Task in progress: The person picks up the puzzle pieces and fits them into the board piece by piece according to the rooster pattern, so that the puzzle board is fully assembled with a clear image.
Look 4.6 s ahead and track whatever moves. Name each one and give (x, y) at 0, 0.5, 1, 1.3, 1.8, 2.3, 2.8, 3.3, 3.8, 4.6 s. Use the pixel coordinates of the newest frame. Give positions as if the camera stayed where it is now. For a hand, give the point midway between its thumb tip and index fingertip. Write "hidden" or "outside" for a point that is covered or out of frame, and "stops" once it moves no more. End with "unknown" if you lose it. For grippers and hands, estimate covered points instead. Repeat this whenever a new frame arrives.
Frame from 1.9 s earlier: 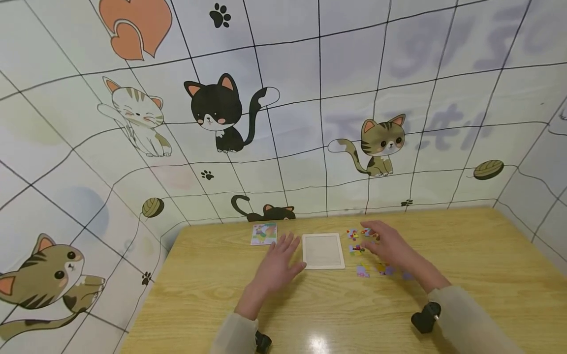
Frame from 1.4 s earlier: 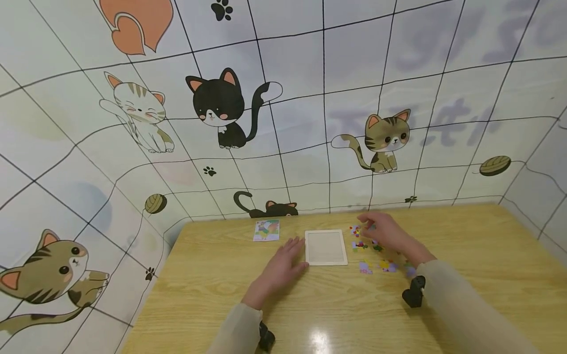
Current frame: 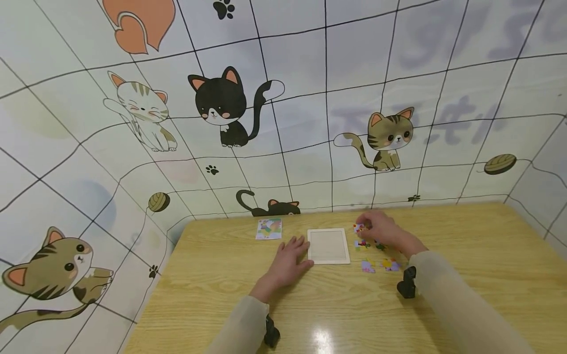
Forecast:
yellow, red and lilac puzzle piece: (359, 228) (359, 228) (358, 228) (357, 228) (339, 232) (321, 236) (316, 236) stops
right hand: (360, 230) (360, 229) (360, 228) (359, 224) (343, 227) (326, 231) (321, 232) (320, 232) (319, 236) (320, 240)

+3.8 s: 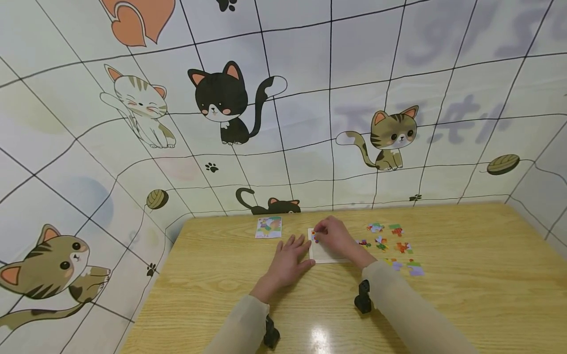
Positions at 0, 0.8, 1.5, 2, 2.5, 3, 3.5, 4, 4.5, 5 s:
right hand: (320, 235) (320, 239) (319, 238) (319, 237) (341, 226) (377, 219) (378, 224) (376, 228) (376, 226) (369, 223)

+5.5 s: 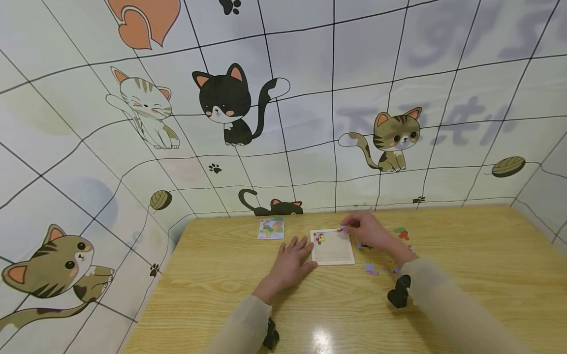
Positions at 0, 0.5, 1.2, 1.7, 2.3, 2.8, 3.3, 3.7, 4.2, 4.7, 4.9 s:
blue and green puzzle piece: (343, 229) (330, 234) stops
right hand: (346, 228) (332, 232) (332, 234) (330, 235) (328, 237) (329, 237) (330, 237) (331, 237) (341, 228) (385, 222) (397, 223)

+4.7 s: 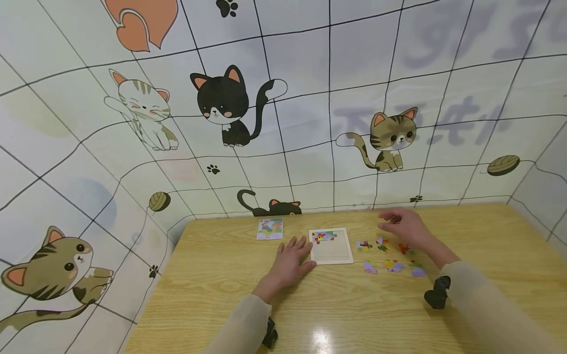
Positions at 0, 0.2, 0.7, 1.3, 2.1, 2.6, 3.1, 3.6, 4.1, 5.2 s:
green and red corner puzzle piece: hidden hidden (400, 232) (400, 232) (390, 229) (372, 229) (351, 231) (340, 233) stops
right hand: (383, 221) (394, 222) (405, 228) (402, 230) (392, 227) (372, 226) (353, 227) (345, 230) (343, 232) (341, 235)

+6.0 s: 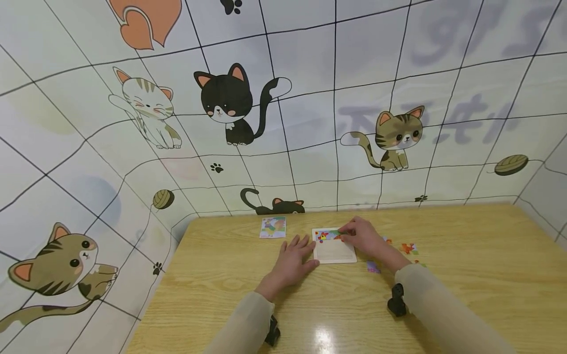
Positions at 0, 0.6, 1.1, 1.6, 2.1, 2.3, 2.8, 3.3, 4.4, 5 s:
green, blue and dark red puzzle piece: (366, 246) (366, 246) (366, 246) (366, 244) (364, 237) (357, 232) (335, 238) (322, 242) stops
right hand: (344, 235) (357, 226) (370, 241) (370, 246) (369, 237) (362, 232) (340, 235) (327, 240) stops

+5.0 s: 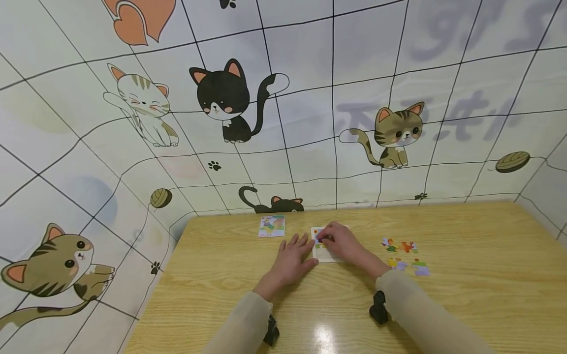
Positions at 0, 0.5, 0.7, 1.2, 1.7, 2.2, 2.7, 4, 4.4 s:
right hand: (323, 240) (322, 243) (322, 243) (322, 244) (322, 244) (336, 235) (387, 231) (396, 245) (393, 238)

